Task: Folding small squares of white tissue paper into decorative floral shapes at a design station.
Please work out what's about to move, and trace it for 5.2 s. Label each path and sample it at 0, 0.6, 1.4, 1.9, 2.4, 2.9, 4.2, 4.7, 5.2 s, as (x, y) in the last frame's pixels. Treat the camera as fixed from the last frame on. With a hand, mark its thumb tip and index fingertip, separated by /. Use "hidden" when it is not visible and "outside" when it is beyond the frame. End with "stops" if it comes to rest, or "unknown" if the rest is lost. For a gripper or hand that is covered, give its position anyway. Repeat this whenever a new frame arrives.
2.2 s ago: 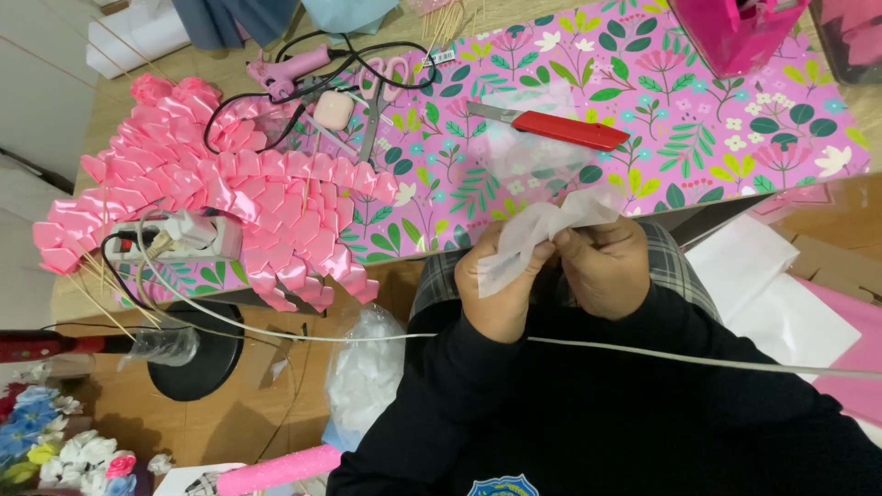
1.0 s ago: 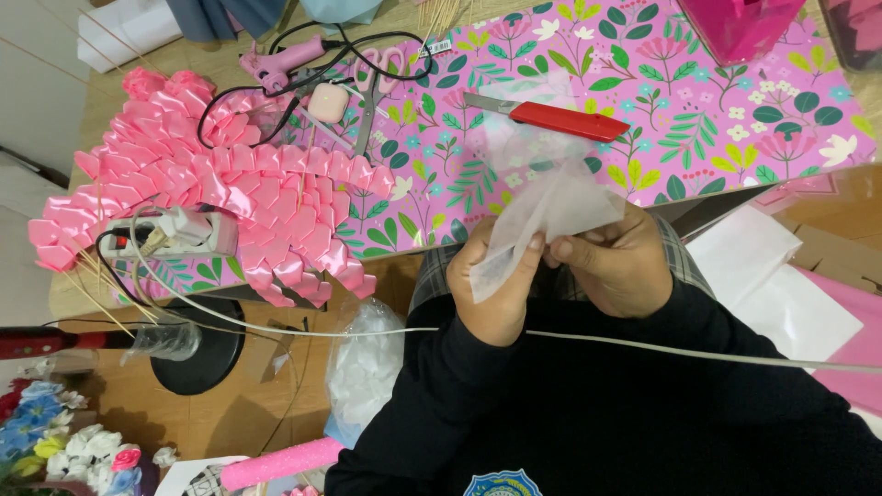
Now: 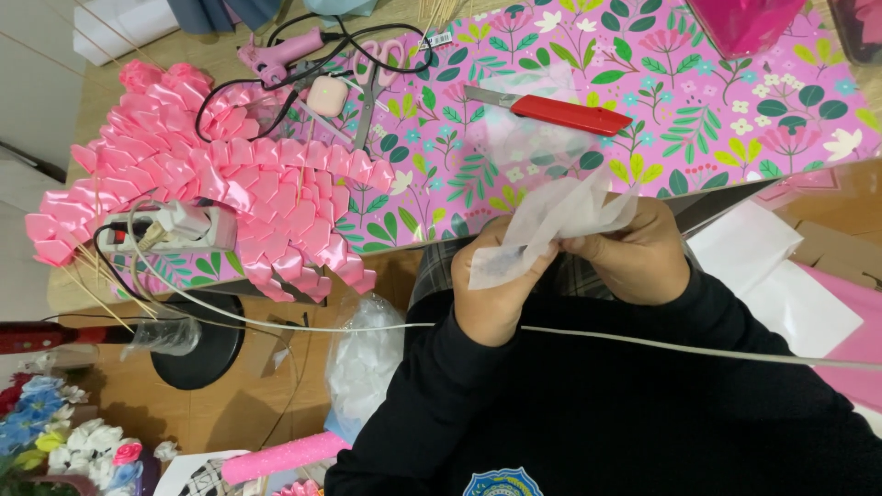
white tissue paper square: (549, 225) (550, 218) (535, 223) (539, 238) (531, 234) (531, 231) (545, 222) (543, 218) (554, 253)
left hand: (552, 240)/(537, 248) (560, 242)/(547, 235) (545, 234)/(527, 211) (547, 247)/(532, 240) (549, 256)/(521, 247) (546, 252)/(524, 245) (547, 249)/(537, 232) (548, 247)/(541, 237) (547, 265)/(541, 261)
right hand: (563, 237)/(558, 210) (566, 233)/(565, 201) (555, 218)/(550, 217) (549, 248)/(552, 249) (544, 252)/(551, 258) (542, 250)/(552, 253) (541, 247)/(550, 245) (546, 245)/(550, 238) (552, 248)/(560, 222)

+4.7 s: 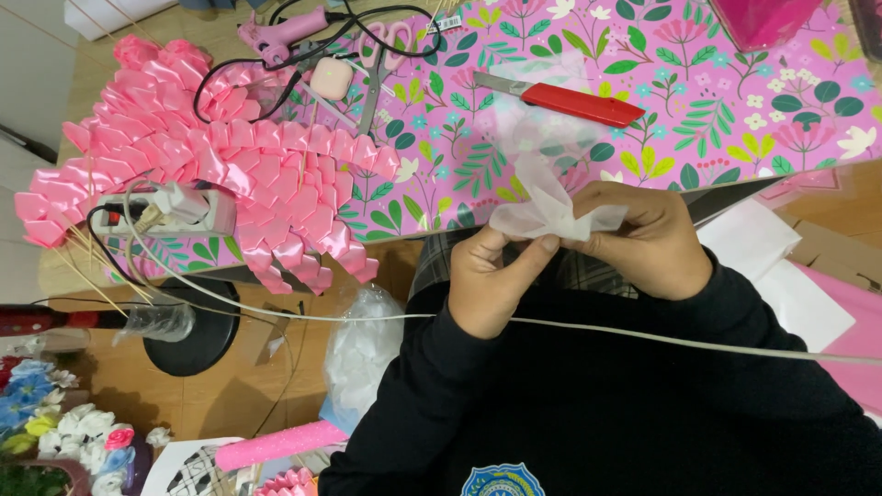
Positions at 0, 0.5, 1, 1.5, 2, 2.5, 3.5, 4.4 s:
white tissue paper square: (554, 208) (564, 244) (547, 243) (508, 210) (534, 209) (538, 246) (528, 210) (561, 198)
left hand: (558, 238)/(551, 228) (556, 256)/(550, 252) (571, 262)/(557, 259) (543, 213)/(528, 202) (564, 218)/(555, 189) (579, 252)/(568, 235) (556, 207)/(544, 187) (555, 258)/(493, 222)
right hand: (556, 235)/(560, 229) (561, 239)/(569, 212) (564, 267)/(590, 241) (538, 226)/(541, 210) (561, 217)/(563, 221) (568, 254)/(570, 246) (559, 205)/(558, 209) (590, 229)/(599, 221)

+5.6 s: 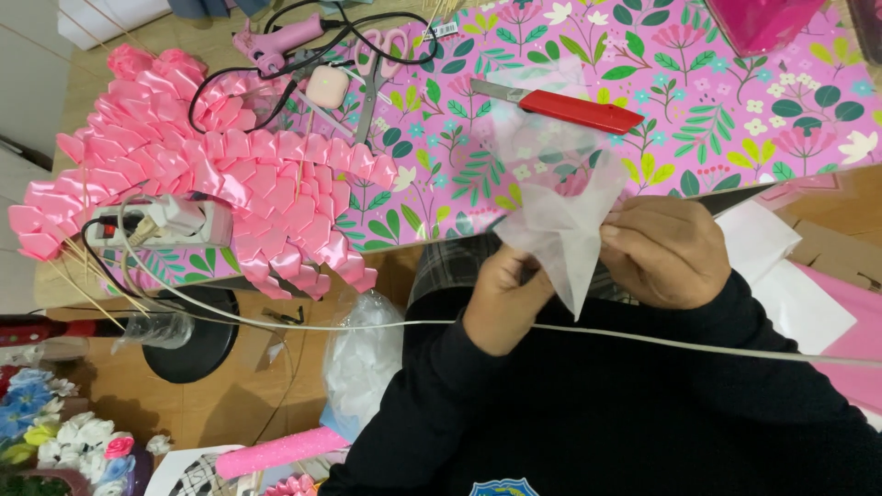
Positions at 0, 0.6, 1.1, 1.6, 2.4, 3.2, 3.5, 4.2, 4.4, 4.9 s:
white tissue paper square: (565, 230) (548, 265) (547, 282) (523, 217) (497, 227) (488, 212) (491, 211) (500, 203) (504, 203) (500, 195)
left hand: (521, 236)/(525, 224) (584, 244)/(576, 245) (559, 265)/(556, 261) (563, 227)/(536, 213) (514, 186)/(513, 181) (518, 217)/(502, 180) (524, 217)/(512, 190) (529, 214)/(523, 197) (534, 213)/(524, 190) (533, 197)/(522, 162)
right hand: (603, 236)/(612, 226) (574, 254)/(580, 251) (564, 261)/(566, 264) (559, 226)/(564, 215) (731, 55)/(727, 45) outside (812, 24)/outside (817, 0)/outside (786, 26)/(803, 21) (614, 151)/(594, 147)

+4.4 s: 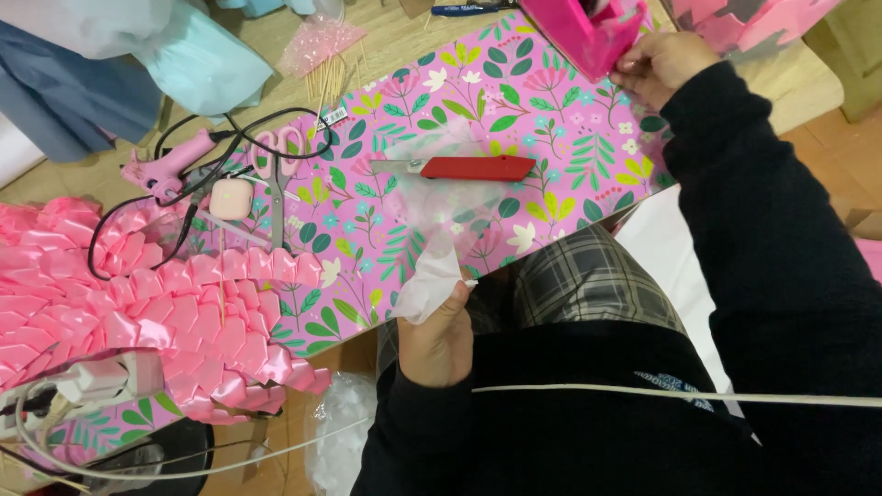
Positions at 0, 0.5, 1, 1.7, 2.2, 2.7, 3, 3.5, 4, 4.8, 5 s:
white tissue paper square: (431, 281) (425, 276) (438, 291) (453, 316) (471, 323) (479, 345) (481, 332) (440, 296) stops
piece of clear tape: hidden (498, 228) (484, 325) (487, 352) hidden hidden hidden hidden hidden hidden hidden
left hand: (462, 284)/(447, 263) (455, 273)/(438, 236) (473, 297)/(452, 257) (482, 327)/(475, 288) (491, 339)/(480, 318) (497, 349)/(493, 331) (506, 337)/(481, 313) (469, 298)/(446, 270) (481, 301)/(457, 277) (461, 291)/(446, 282) (469, 292)/(450, 281)
right hand: (635, 51)/(646, 46) (515, 216)/(497, 214) (504, 315)/(453, 274) (496, 344)/(462, 292) (497, 334)/(467, 273) (514, 329)/(472, 284) (504, 325)/(469, 283) (477, 294)/(474, 245) (476, 307)/(473, 295) (462, 305)/(462, 308) (468, 300)/(473, 301)

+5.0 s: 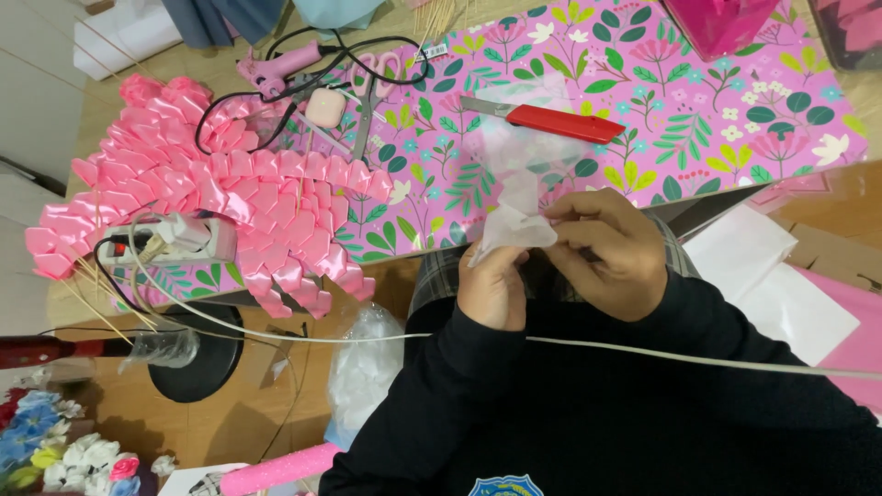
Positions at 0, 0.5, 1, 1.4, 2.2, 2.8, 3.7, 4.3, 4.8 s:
white tissue paper square: (514, 222) (532, 264) (517, 249) (508, 232) (508, 243) (523, 245) (346, 346) hidden hidden
red box cutter: (547, 120) (547, 120) (547, 120) (547, 120) (547, 120) (547, 120) (547, 120) (547, 120) (515, 132)
left hand: (538, 232)/(521, 219) (547, 240)/(543, 229) (534, 240)/(528, 231) (531, 234)/(516, 215) (533, 248)/(527, 233) (539, 250)/(522, 225) (353, 354)/(348, 352) (396, 397)/(395, 394) (380, 412)/(379, 410)
right hand: (541, 231)/(547, 232) (549, 233)/(540, 218) (546, 223)/(536, 198) (538, 230)/(537, 227) (544, 249)/(548, 221) (535, 235)/(533, 235) (409, 254)/(374, 200) (429, 229)/(418, 216) (544, 149)/(539, 119)

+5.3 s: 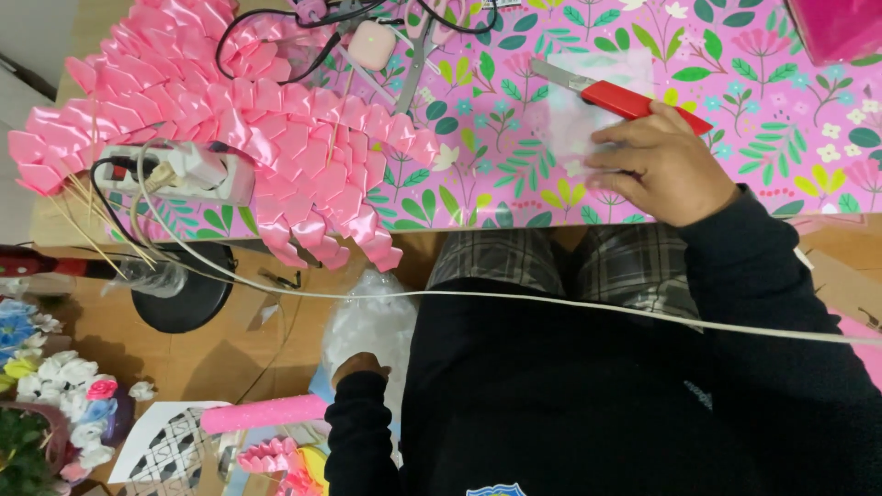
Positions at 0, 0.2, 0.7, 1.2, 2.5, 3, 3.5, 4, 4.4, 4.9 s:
white tissue paper square: (590, 118) (589, 123) (633, 120) (553, 226) (574, 248) (567, 254) (565, 222) (571, 223) (564, 232) (556, 234)
left hand: (374, 376)/(367, 373) (369, 380)/(360, 376) (379, 353)/(377, 382) (537, 245)/(561, 206) (521, 243)/(569, 210) (498, 235)/(539, 200) (484, 237)/(521, 194) (571, 280)/(525, 201) (548, 245)/(529, 221) (558, 249)/(537, 228)
right hand: (594, 189)/(588, 162) (604, 162)/(600, 152) (711, 91)/(707, 98) (554, 299)/(553, 283) (632, 278)/(623, 267) (640, 248)/(637, 246) (645, 233)/(661, 228) (655, 230)/(686, 191) (626, 278)/(646, 191) (606, 238)/(633, 168)

